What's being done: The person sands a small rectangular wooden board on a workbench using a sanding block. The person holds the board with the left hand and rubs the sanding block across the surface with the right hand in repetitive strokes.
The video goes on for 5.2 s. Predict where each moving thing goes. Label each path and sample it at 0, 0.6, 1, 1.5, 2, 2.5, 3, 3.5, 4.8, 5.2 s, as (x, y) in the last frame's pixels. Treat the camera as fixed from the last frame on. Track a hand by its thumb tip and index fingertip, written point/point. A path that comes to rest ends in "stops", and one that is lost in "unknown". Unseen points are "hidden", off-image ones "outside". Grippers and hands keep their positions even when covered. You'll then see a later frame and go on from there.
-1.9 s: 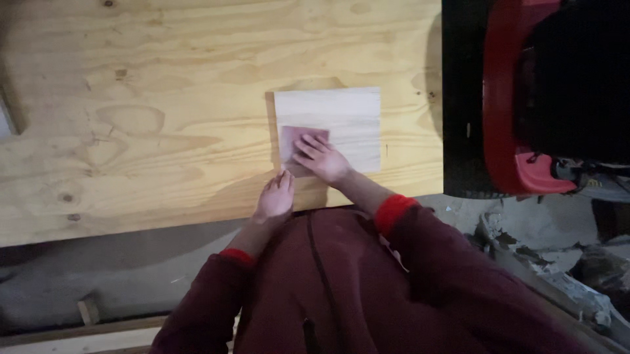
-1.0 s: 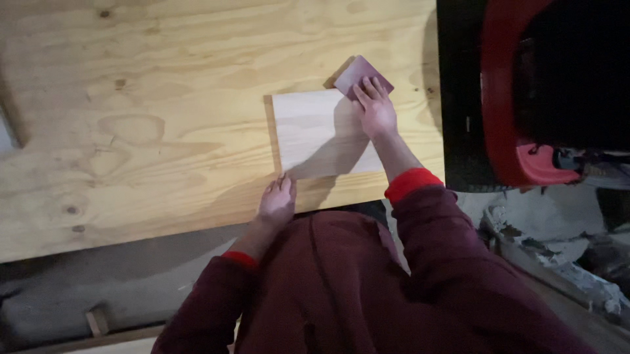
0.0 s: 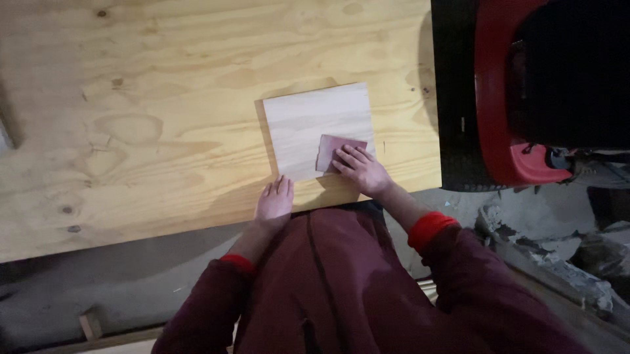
maroon sanding block: (341, 155) (271, 134) (307, 150) (276, 106) (264, 127) (324, 90) (312, 85) (311, 101) (357, 151) (311, 128)
right hand: (341, 174)/(330, 162) (274, 150)/(260, 145) (312, 169)/(297, 162) (274, 124)/(263, 117) (265, 141)/(252, 138) (321, 112)/(312, 101) (310, 106)/(303, 94) (313, 119)/(304, 111) (359, 167)/(348, 157) (312, 147)/(306, 138)

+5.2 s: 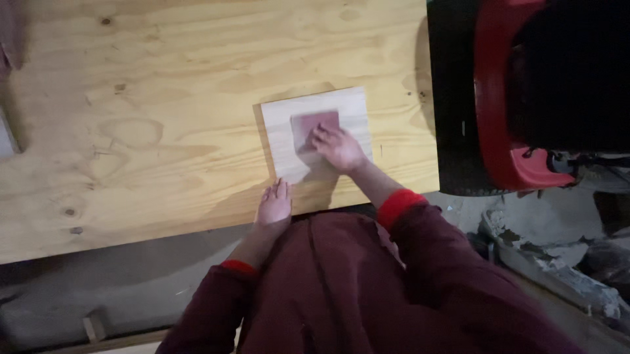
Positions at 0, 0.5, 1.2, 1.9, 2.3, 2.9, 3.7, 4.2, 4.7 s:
maroon sanding block: (315, 132) (352, 163) (349, 114) (343, 95) (357, 167) (277, 122) (359, 170) (356, 85) (352, 170)
right hand: (316, 151)/(310, 142) (355, 180)/(343, 170) (340, 130)/(333, 115) (336, 113)/(328, 96) (355, 178)/(340, 168) (278, 138)/(263, 128) (353, 183)/(343, 168) (345, 102)/(344, 83) (348, 185)/(338, 170)

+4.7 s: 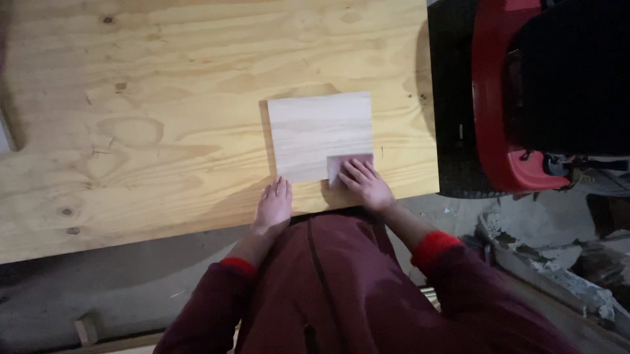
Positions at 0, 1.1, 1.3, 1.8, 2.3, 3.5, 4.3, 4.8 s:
maroon sanding block: (350, 172) (284, 96) (340, 89) (277, 145) (289, 131) (310, 169) (327, 134) (371, 119)
right hand: (347, 186)/(337, 172) (282, 112)/(272, 97) (332, 104)/(329, 86) (282, 161)/(271, 154) (293, 145)/(280, 141) (315, 182)/(302, 175) (326, 147)/(317, 136) (364, 135)/(360, 121)

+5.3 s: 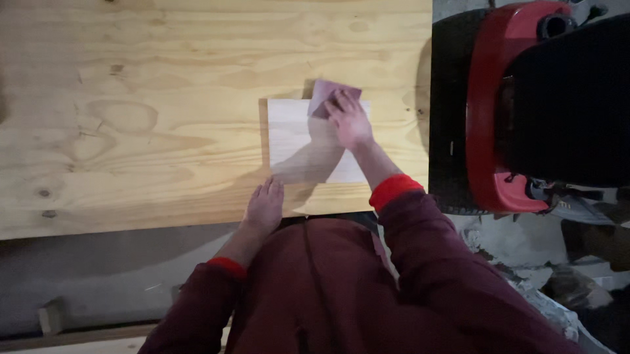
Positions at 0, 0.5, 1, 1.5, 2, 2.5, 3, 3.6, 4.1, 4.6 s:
maroon sanding block: (335, 101) (324, 137) (308, 104) (276, 139) (327, 96) (361, 166) (366, 135) (322, 135) (369, 117) (317, 114)
right hand: (330, 117)/(325, 102) (323, 151)/(315, 141) (303, 121)/(297, 108) (279, 152)/(268, 144) (321, 112)/(318, 96) (359, 180)/(352, 167) (360, 150)/(357, 138) (324, 150)/(315, 139) (365, 134)/(361, 120) (321, 129)/(313, 116)

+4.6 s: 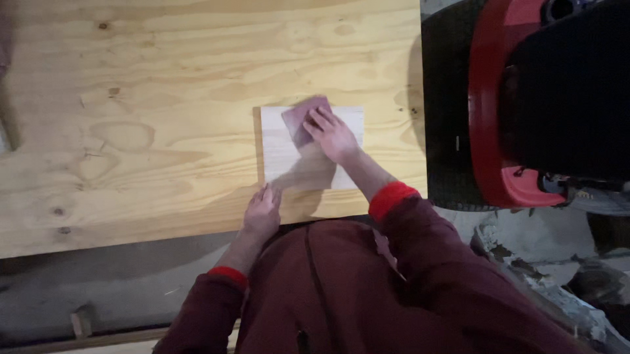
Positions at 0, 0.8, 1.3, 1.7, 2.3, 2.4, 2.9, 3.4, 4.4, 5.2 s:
maroon sanding block: (308, 121) (288, 140) (277, 104) (345, 105) (335, 172) (328, 148) (365, 114) (337, 185) (310, 149) (313, 134)
left hand: (279, 210)/(276, 186) (276, 208)/(281, 189) (277, 209)/(281, 190) (279, 205)/(282, 191) (278, 200)/(283, 189) stops
right hand: (314, 136)/(304, 124) (290, 160)/(275, 156) (276, 122)/(264, 110) (335, 119)/(331, 104) (332, 190)/(321, 177) (323, 166)/(313, 154) (353, 129)/(350, 112) (338, 205)/(324, 194) (309, 170)/(298, 160) (312, 154)/(298, 143)

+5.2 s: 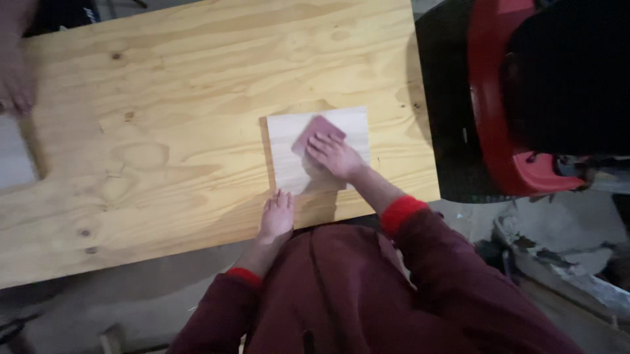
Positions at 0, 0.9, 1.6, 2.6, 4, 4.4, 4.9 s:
maroon sanding block: (319, 140) (363, 172) (356, 109) (344, 104) (350, 175) (285, 160) (265, 120)
right hand: (320, 159)/(305, 149) (360, 192)/(348, 181) (348, 129)/(344, 111) (338, 124)/(331, 110) (358, 192)/(340, 184) (293, 177)/(276, 174) (279, 142)/(257, 132)

